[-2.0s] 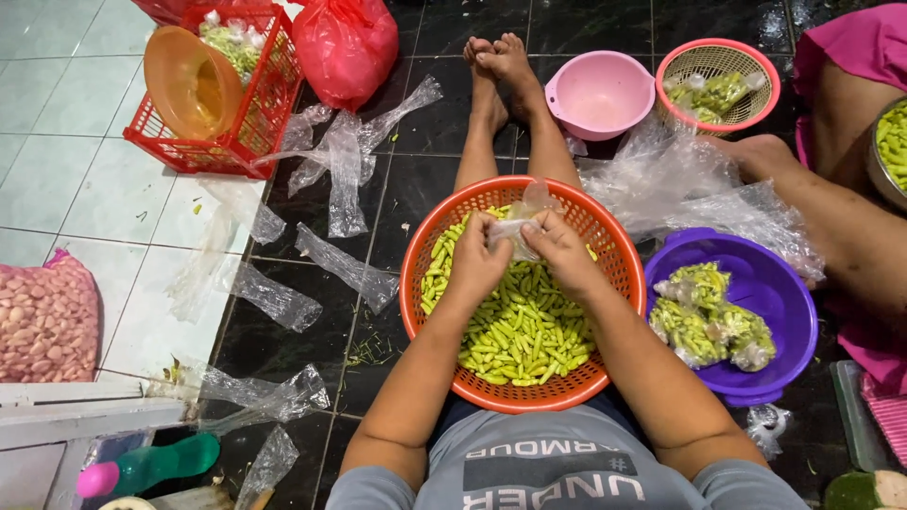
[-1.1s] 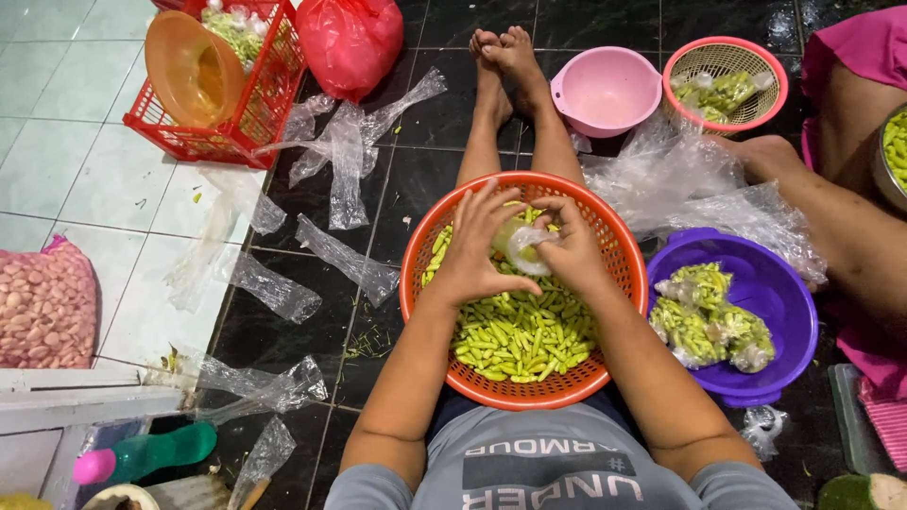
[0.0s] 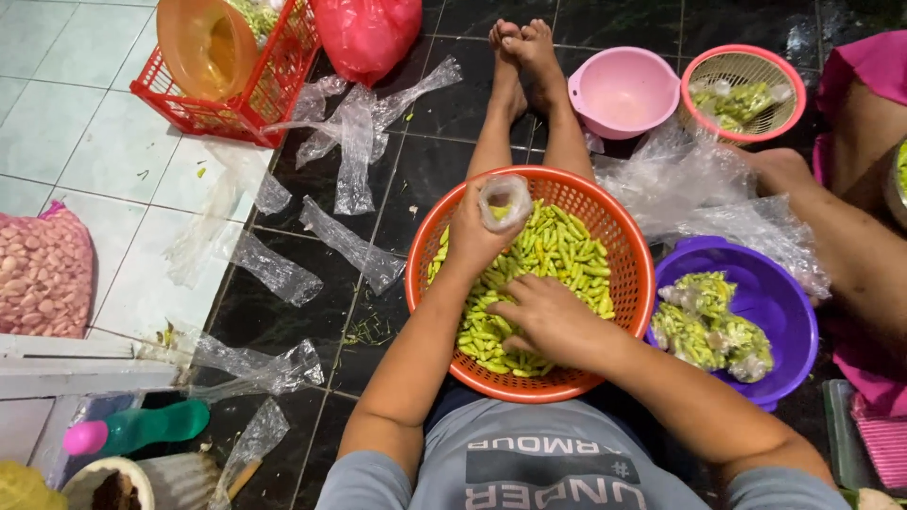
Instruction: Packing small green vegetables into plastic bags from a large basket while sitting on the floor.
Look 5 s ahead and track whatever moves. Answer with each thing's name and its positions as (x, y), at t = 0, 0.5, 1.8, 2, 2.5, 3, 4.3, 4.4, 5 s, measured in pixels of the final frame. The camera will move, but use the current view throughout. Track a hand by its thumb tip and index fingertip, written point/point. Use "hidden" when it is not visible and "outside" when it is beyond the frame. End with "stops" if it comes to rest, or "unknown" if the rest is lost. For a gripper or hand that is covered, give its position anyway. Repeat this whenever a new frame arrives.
clear plastic bag: (505, 204) (513, 214) (531, 234) (524, 225) (517, 219) (530, 227) (518, 208) (519, 211) (540, 231)
left hand: (527, 221)/(499, 181) (530, 231)/(509, 194) (554, 253)/(537, 211) (547, 242)/(526, 201) (543, 232)/(518, 198) (551, 247)/(530, 207) (543, 221)/(520, 190) (545, 225)/(521, 192) (554, 257)/(540, 210)
right hand: (509, 343)/(492, 308) (516, 331)/(486, 298) (533, 224)/(521, 211) (569, 236)/(568, 226) (550, 351)/(522, 313) (552, 322)/(544, 318) (550, 360)/(512, 306) (547, 358)/(514, 312) (551, 321)/(532, 300)

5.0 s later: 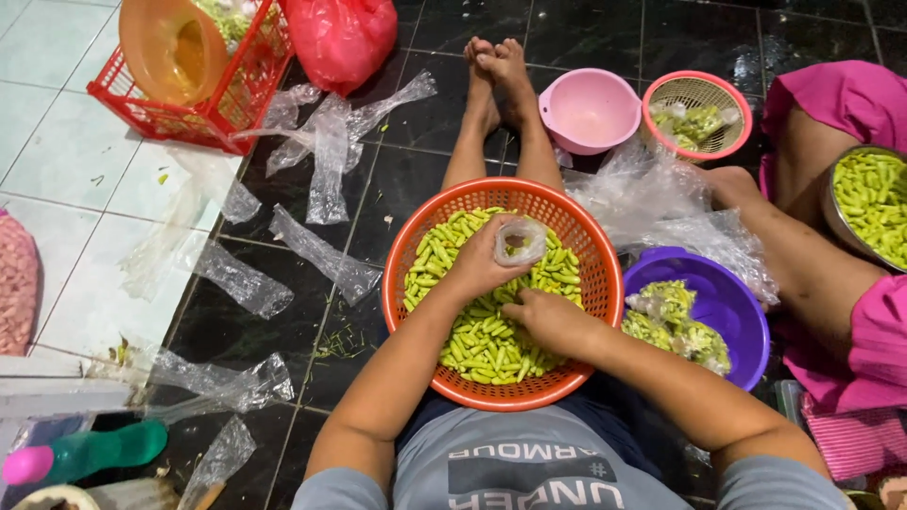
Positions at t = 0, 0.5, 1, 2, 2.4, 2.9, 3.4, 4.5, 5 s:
clear plastic bag: (520, 242) (515, 244) (510, 240) (510, 244) (534, 225) (535, 258) (541, 220) (470, 180) (530, 261)
left hand: (533, 267)/(520, 222) (526, 268)/(520, 223) (535, 264)/(514, 217) (527, 268)/(494, 204) (526, 268)/(530, 257) (532, 272)/(533, 280) (537, 264)/(531, 251) (463, 204)/(493, 206) (518, 280)/(529, 216)
right hand: (528, 331)/(510, 310) (545, 257)/(530, 233) (524, 251)/(507, 238) (516, 249)/(502, 230) (624, 128)/(626, 103) (627, 142)/(622, 149) (528, 228)/(532, 209) (524, 217)/(515, 221) (506, 259)/(502, 243)

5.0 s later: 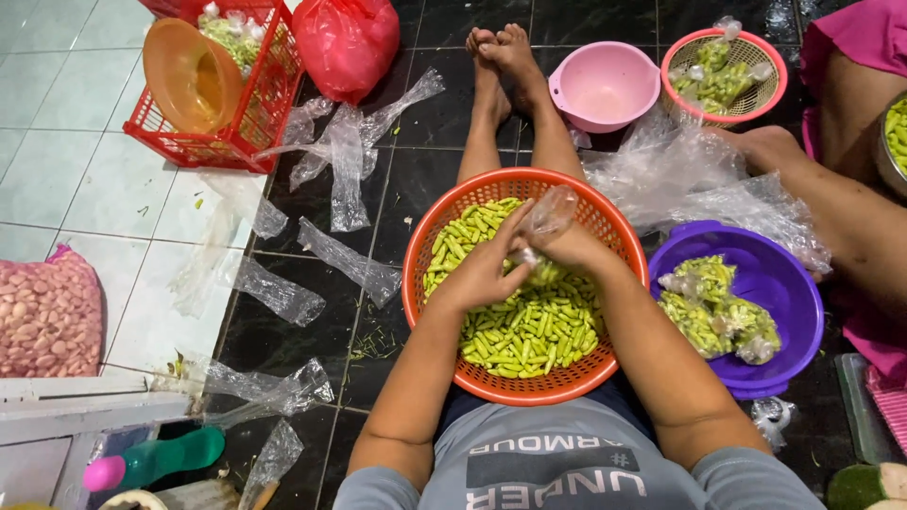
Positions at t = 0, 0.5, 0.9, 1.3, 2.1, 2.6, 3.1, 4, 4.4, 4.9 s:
clear plastic bag: (540, 248) (525, 258) (527, 253) (512, 259) (526, 256) (529, 253) (530, 256) (537, 236) (548, 245) (697, 234)
left hand: (526, 270)/(529, 203) (501, 236)/(470, 200) (499, 219)/(459, 180) (502, 228)/(461, 174) (513, 231)/(471, 173) (521, 229)/(491, 176) (522, 232)/(514, 188) (520, 239)/(528, 200) (534, 248)/(549, 218) (380, 246)/(366, 218)
right hand: (517, 248)/(513, 232) (511, 229)/(510, 225) (510, 249)/(505, 224) (520, 233)/(525, 187) (519, 230)/(516, 218) (516, 225)/(521, 222) (522, 230)/(527, 226) (525, 225)/(519, 220) (537, 207)/(531, 208) (761, 198)/(758, 202)

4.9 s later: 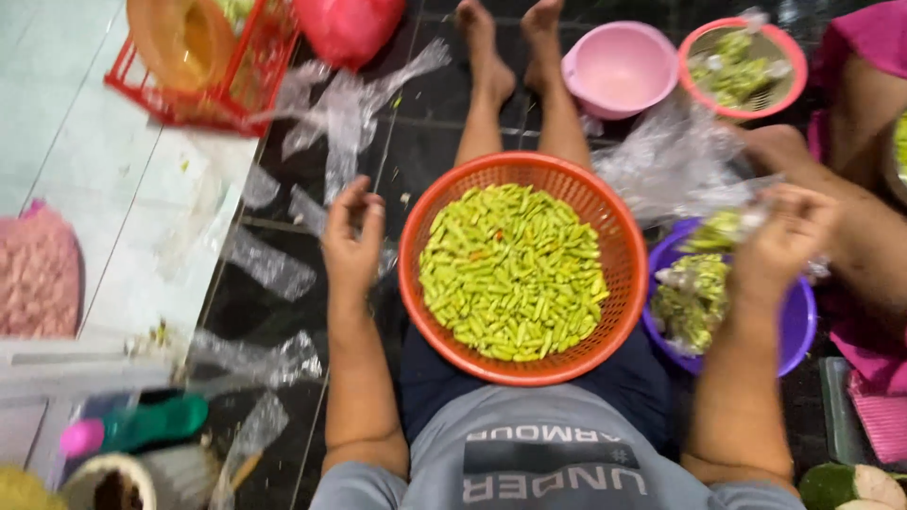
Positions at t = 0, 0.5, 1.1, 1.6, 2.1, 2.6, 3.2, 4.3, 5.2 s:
clear plastic bag: (723, 231) (691, 282) (720, 299) stops
clear plastic bag: (315, 215) (315, 215) (317, 220) (489, 209) (503, 162) (524, 207) (535, 212) (553, 175) (525, 200)
left hand: (381, 217)/(367, 187) (407, 280)/(378, 254) (359, 220)/(362, 218) (476, 224)/(485, 202) (515, 151)/(502, 119) (513, 192)/(516, 167) (528, 201)/(525, 189) (521, 208)/(509, 195) (498, 189)/(492, 178)
right hand: (783, 195)/(779, 199) (709, 261)/(732, 255) (721, 203)/(742, 186) (553, 133)/(546, 55) (532, 171)/(528, 162) (534, 181)/(532, 171) (541, 193)/(536, 194) (547, 171)/(540, 177) (523, 191)/(531, 186)

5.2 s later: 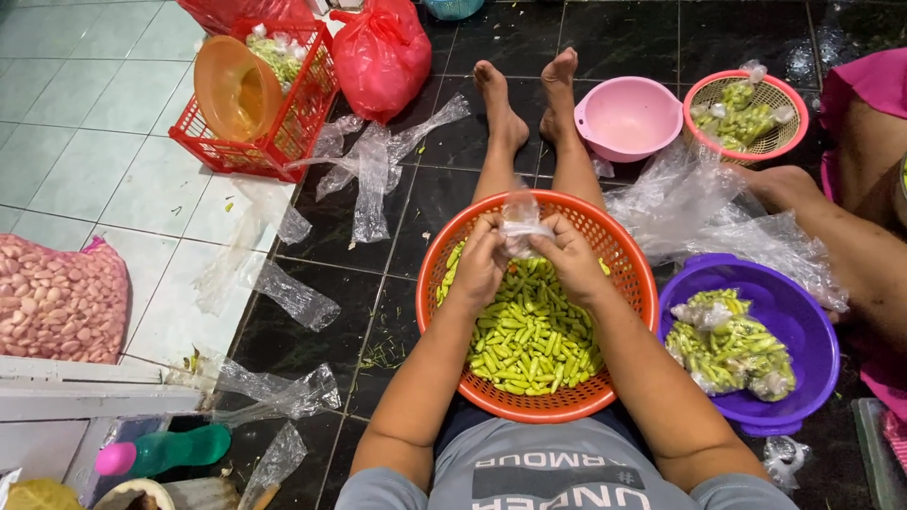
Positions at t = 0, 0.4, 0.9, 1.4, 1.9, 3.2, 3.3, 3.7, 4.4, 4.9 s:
clear plastic bag: (522, 224) (521, 231) (519, 231) (528, 260) (499, 222) (525, 236) (530, 239) (541, 253) (539, 251) (539, 240)
handful of small green vegetables: hidden hidden hidden hidden hidden (545, 309) (558, 275) (548, 247) (529, 247) hidden
left hand: (506, 232)/(500, 222) (507, 244)/(499, 219) (508, 242)/(509, 227) (529, 288)/(541, 221) (526, 242)/(492, 188) (536, 260)/(520, 209) (540, 264)/(526, 212) (557, 276)/(541, 220) (561, 267)/(537, 208) (558, 262)/(532, 206)
right hand: (529, 234)/(536, 229) (520, 250)/(538, 214) (526, 246)/(523, 244) (524, 268)/(527, 250) (534, 299)/(512, 281) (547, 316)/(523, 297) (560, 292)/(537, 269) (553, 266)/(536, 237) (539, 244)/(518, 234) (580, 290)/(582, 267)

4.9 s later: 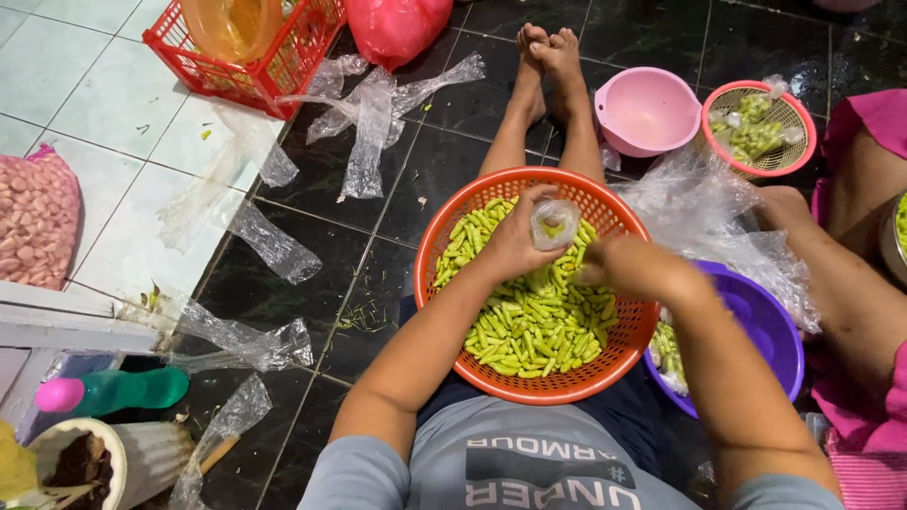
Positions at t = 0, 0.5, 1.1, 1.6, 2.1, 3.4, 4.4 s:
clear plastic bag: (554, 224) (553, 224) (556, 226) (558, 233) (554, 232) (564, 217) (588, 218)
handful of small green vegetables: hidden hidden (556, 305) (577, 242) (555, 222) hidden hidden
left hand: (569, 249)/(553, 187) (568, 242)/(551, 182) (572, 250)/(553, 179) (571, 260)/(569, 186) (574, 253)/(563, 181) (553, 245)/(566, 214) (543, 267)/(572, 248)
right hand: (587, 279)/(589, 257) (530, 356)/(512, 306) (554, 317)/(546, 300) (580, 259)/(573, 236) (568, 227)/(555, 211) (609, 181)/(614, 149) (729, 145)/(734, 134)

